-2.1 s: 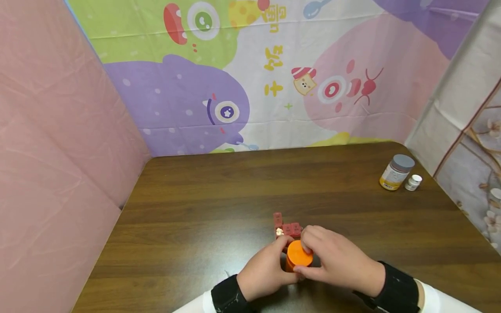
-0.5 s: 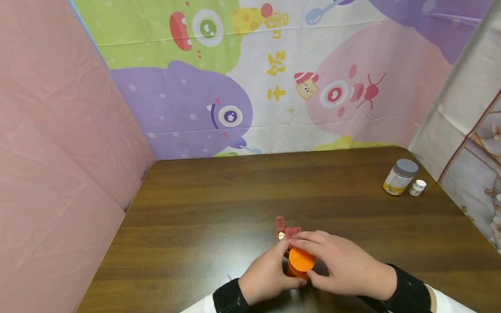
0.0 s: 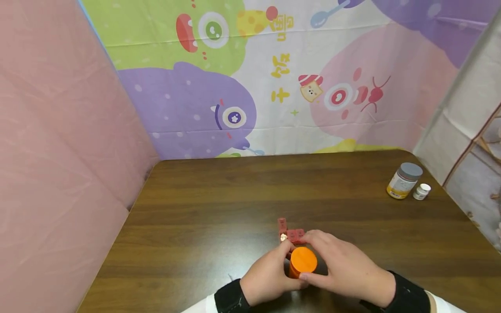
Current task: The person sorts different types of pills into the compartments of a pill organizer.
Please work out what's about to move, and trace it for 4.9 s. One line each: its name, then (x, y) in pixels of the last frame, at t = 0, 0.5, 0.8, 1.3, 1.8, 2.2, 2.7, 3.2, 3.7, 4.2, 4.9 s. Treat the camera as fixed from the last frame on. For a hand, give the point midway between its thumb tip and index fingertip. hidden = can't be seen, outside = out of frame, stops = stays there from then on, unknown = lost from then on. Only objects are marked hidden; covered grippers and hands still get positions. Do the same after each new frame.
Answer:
orange pill bottle: (302, 263) (302, 264) (302, 268) (302, 264) (302, 262) (301, 266) (301, 264) (301, 264) (301, 265) (326, 241) (373, 188)
left hand: (299, 263) (299, 263) (302, 257) (301, 256) (300, 260) (301, 259) (301, 260) (301, 258) (299, 258) (273, 245) (264, 246)
right hand: (293, 254) (295, 258) (295, 258) (289, 255) (290, 258) (293, 258) (292, 258) (292, 258) (291, 259) (319, 229) (365, 176)

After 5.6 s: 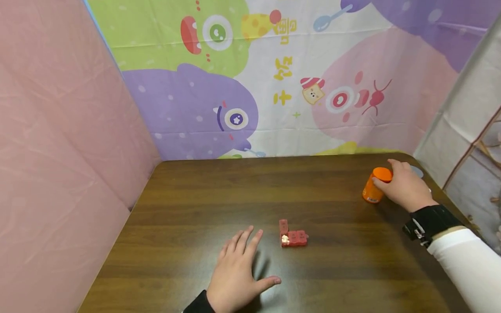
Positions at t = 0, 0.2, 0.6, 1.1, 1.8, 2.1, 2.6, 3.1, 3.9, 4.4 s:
left hand: (267, 248) (270, 247) (279, 235) (283, 227) (283, 232) (284, 237) (284, 237) (282, 238) (289, 236) (289, 233)
right hand: (370, 169) (360, 174) (303, 222) (289, 235) (288, 235) (287, 236) (288, 236) (291, 235) (297, 237) (298, 237)

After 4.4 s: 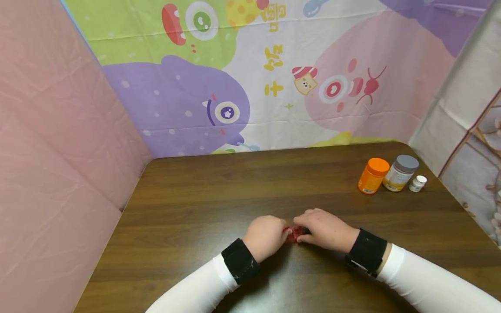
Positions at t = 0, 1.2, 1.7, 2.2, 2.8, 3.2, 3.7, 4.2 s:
gray pill bottle with yellow label: (398, 176) (398, 176) (398, 176) (398, 176) (398, 176) (398, 176) (396, 179) (395, 186)
left hand: (284, 229) (280, 211) (265, 220) (260, 239) (255, 241) (252, 246) stops
right hand: (293, 233) (294, 233) (293, 234) (292, 232) (344, 180) (397, 156) (389, 162) (392, 175)

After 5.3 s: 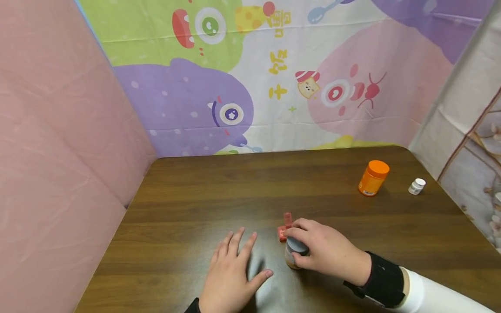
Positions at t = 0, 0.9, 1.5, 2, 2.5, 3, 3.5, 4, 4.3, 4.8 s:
gray bottle cap with orange interior: (297, 244) (299, 247) (299, 247) (297, 245) (297, 243) (295, 246) (297, 246) (310, 226) (331, 225) (337, 235)
left hand: (261, 246) (298, 243) (299, 244) (298, 245) (297, 246) (297, 242) (297, 245) (297, 249) stops
right hand: (283, 241) (282, 241) (286, 241) (285, 240) (283, 242) (281, 239) (284, 242) (300, 223) (319, 223) (327, 232)

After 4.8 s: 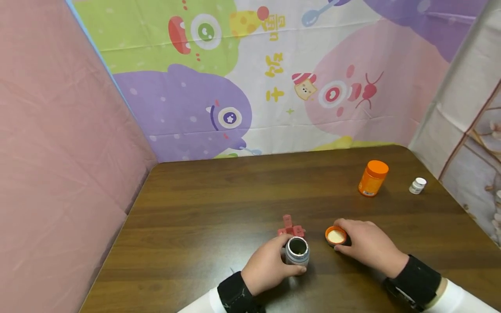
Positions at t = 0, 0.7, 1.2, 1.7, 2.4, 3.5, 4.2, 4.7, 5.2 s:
gray pill bottle with yellow label: (297, 254) (297, 254) (282, 235) (274, 225) (275, 225) (280, 222) stops
left hand: (297, 251) (298, 249) (287, 229) (274, 220) (275, 220) (278, 216) stops
right hand: (327, 234) (323, 229) (321, 220) (320, 221) (322, 225) stops

